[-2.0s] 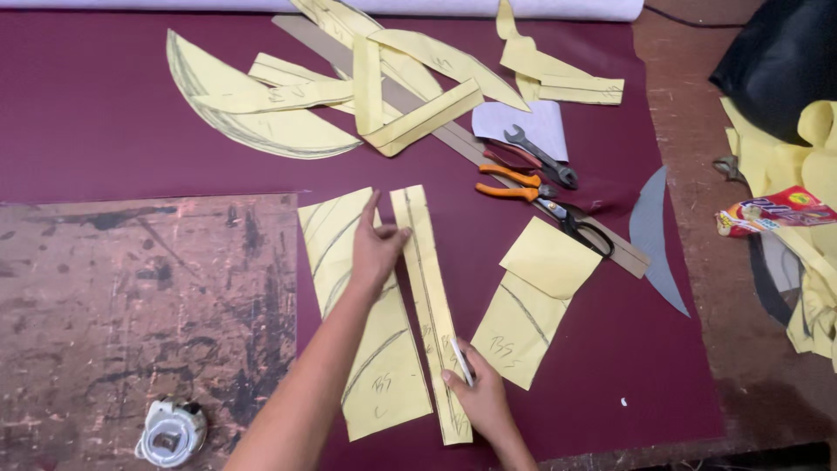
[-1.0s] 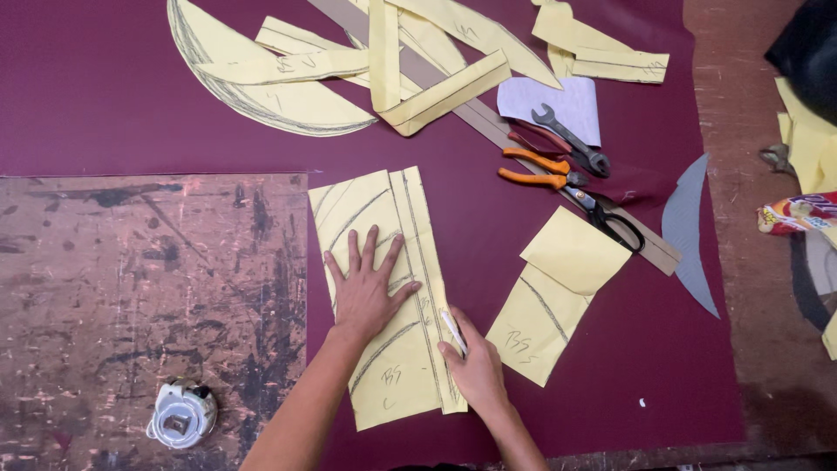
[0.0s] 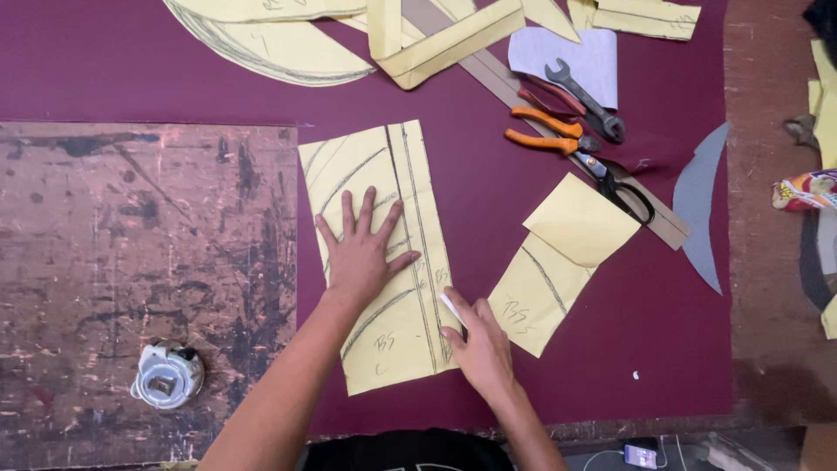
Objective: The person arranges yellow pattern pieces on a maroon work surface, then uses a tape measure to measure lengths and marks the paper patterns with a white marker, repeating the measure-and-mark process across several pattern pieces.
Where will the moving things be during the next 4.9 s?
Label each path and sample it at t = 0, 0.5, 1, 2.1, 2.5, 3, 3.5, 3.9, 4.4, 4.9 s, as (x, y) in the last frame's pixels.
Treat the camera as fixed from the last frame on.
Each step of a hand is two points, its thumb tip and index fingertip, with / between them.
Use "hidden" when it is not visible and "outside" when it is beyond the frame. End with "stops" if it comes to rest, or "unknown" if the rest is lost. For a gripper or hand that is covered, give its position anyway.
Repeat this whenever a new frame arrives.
silver tape measure with yellow blade: (167, 375) (167, 375) (167, 375) (304, 418) (265, 360) (280, 349) (274, 344) (266, 344) (273, 341) (266, 341)
white marker: (452, 309) (450, 312) (474, 311) (358, 391) (452, 284) (450, 286) (448, 288) (449, 294) (449, 313) (451, 310)
left hand: (419, 258)/(398, 204) (428, 258)/(407, 208) (400, 252)/(374, 200) (314, 455)/(327, 382) (286, 377)/(301, 329) (298, 363)/(305, 318) (296, 367)/(304, 322) (286, 372)/(293, 324) stops
right hand: (441, 332)/(448, 288) (442, 343)/(445, 298) (458, 333)/(471, 293) (322, 401)/(325, 393) (432, 292)/(430, 287) (432, 288)/(443, 282) (434, 290)/(441, 290) (437, 291)/(444, 289) (432, 320)/(444, 311) (432, 319)/(446, 311)

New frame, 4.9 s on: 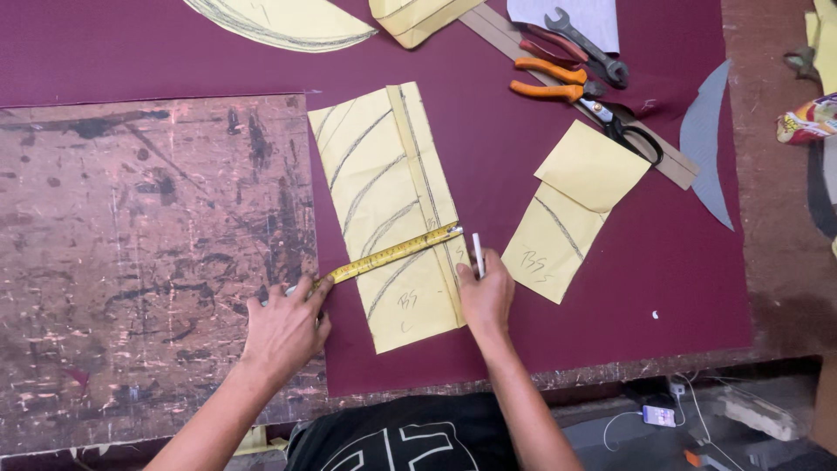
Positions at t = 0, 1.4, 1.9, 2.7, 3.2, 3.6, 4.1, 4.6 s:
white marker: (479, 255) (465, 256) (451, 262) (453, 262) (456, 261) (459, 261) (463, 257) (465, 258)
right hand: (461, 265)/(474, 257) (448, 268)/(464, 241) (446, 277)/(445, 247) (447, 276)/(447, 244) (449, 277)/(451, 246) (452, 276)/(453, 246) (451, 277)/(462, 238) (452, 277)/(463, 239)

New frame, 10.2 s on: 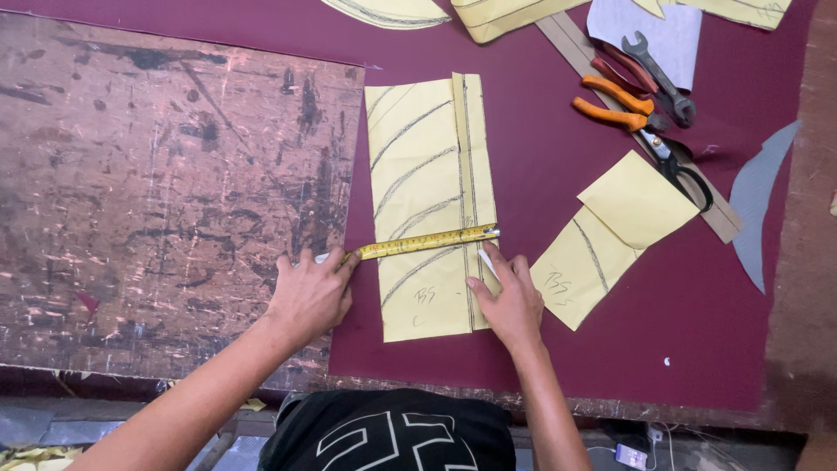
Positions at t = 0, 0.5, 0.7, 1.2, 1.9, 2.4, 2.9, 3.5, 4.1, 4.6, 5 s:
silver tape measure with yellow blade: (327, 266) (329, 267) (330, 267) (298, 297) (253, 347) (285, 328) (264, 304) (245, 264) (246, 278) stops
white marker: (487, 263) (487, 262) (488, 263) (491, 270) (494, 207) (590, 292) (661, 249) (664, 270) (494, 270) (499, 274) (494, 279)
left hand: (345, 292)/(352, 252) (344, 293)/(352, 253) (347, 292)/(354, 251) (318, 305)/(318, 249) (273, 346)/(257, 303) (305, 329)/(298, 286) (287, 308)/(250, 249) (299, 264)/(277, 226) (378, 228)/(364, 183) (383, 203)/(373, 155) (376, 195)/(377, 148)
right hand: (470, 282)/(489, 244) (469, 281)/(489, 244) (470, 282)/(489, 246) (473, 274)/(494, 239) (463, 220)/(513, 192) (572, 289)/(593, 283) (650, 217)/(652, 219) (640, 263)/(647, 257) (466, 291)/(502, 257) (469, 293)/(505, 257) (467, 296)/(502, 263)

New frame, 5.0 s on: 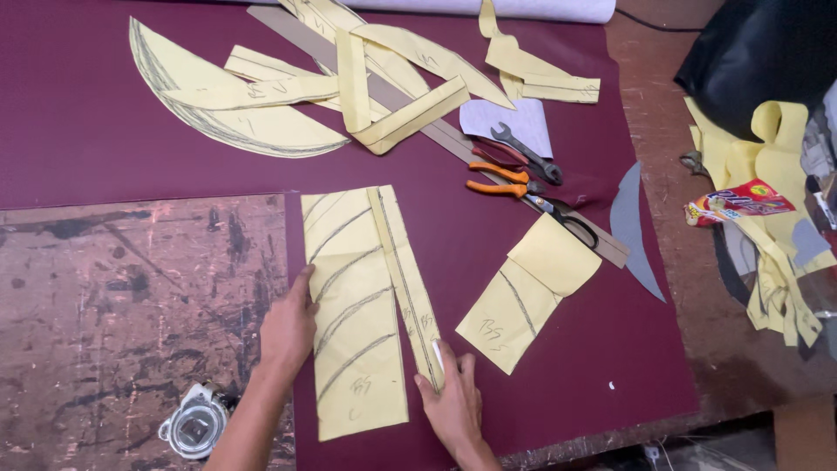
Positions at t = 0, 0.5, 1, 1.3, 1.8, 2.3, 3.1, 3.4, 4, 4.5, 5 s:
wide yellow paper pattern with curved lines: (352, 310) (356, 334) (351, 342) (349, 340) (347, 334) (346, 339) (342, 341) stops
narrow yellow paper strip: (409, 290) (435, 297) (447, 296) stops
white marker: (439, 356) (448, 359) (465, 356) (412, 376) (392, 394) (398, 409) (389, 422) (398, 417) (395, 415) (380, 408) (363, 402)
left hand: (315, 307)/(309, 266) (314, 331)/(309, 294) (306, 338)/(302, 301) (303, 341)/(303, 308) (302, 349)/(304, 320) (293, 365)/(289, 326) (301, 403)/(294, 335) (302, 403)/(294, 332) (303, 403)/(291, 333) (302, 403)/(291, 333) (317, 357)/(309, 279)
right hand: (419, 379)/(443, 339) (429, 369)/(453, 336) (447, 368)/(471, 340) (398, 394)/(406, 351) (375, 425)/(389, 371) (383, 426)/(397, 385) (369, 436)/(383, 392) (378, 430)/(400, 394) (377, 428)/(394, 394) (362, 428)/(380, 385) (343, 433)/(360, 365)

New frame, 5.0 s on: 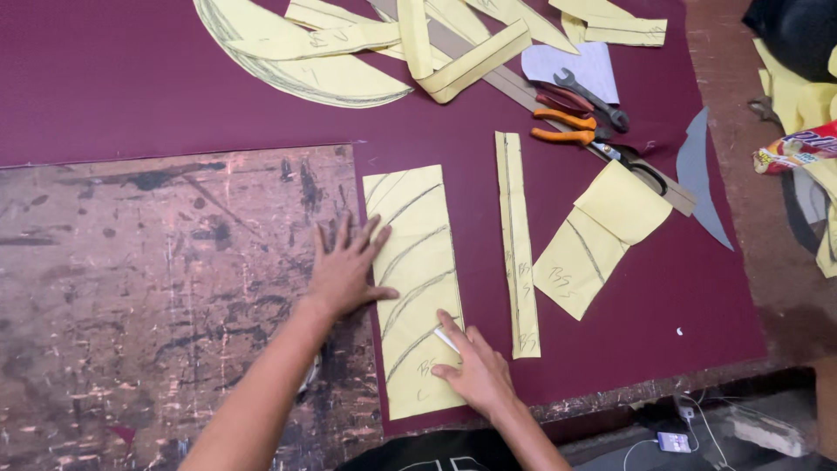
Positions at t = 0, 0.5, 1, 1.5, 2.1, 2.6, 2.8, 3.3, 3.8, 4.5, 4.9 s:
silver tape measure with yellow blade: (310, 372) (310, 372) (310, 372) (310, 372) (310, 372) (310, 372) (310, 372) (310, 372) (299, 360) (457, 444) (471, 462)
white marker: (447, 341) (455, 371) (457, 373) (403, 386) (447, 374) (458, 381) (458, 383) (468, 388) (505, 355) (481, 387) (492, 178)
left hand: (401, 300)/(388, 225) (391, 278)/(378, 204) (392, 280)/(379, 204) (389, 281)/(378, 205) (390, 279)/(377, 203) (389, 282)/(378, 204) (391, 282)/(379, 204) (348, 289)/(322, 234) (324, 380)/(304, 328) (479, 453)/(437, 386) (468, 425)/(455, 408)
right hand: (431, 370)/(441, 307) (448, 415)/(450, 345) (444, 403)/(447, 343) (403, 421)/(392, 361) (433, 403)/(437, 336) (442, 410)/(454, 345) (442, 412)/(454, 347) (448, 411)/(471, 343) (497, 363)/(501, 358) (464, 410)/(465, 400) (468, 180)/(465, 177)

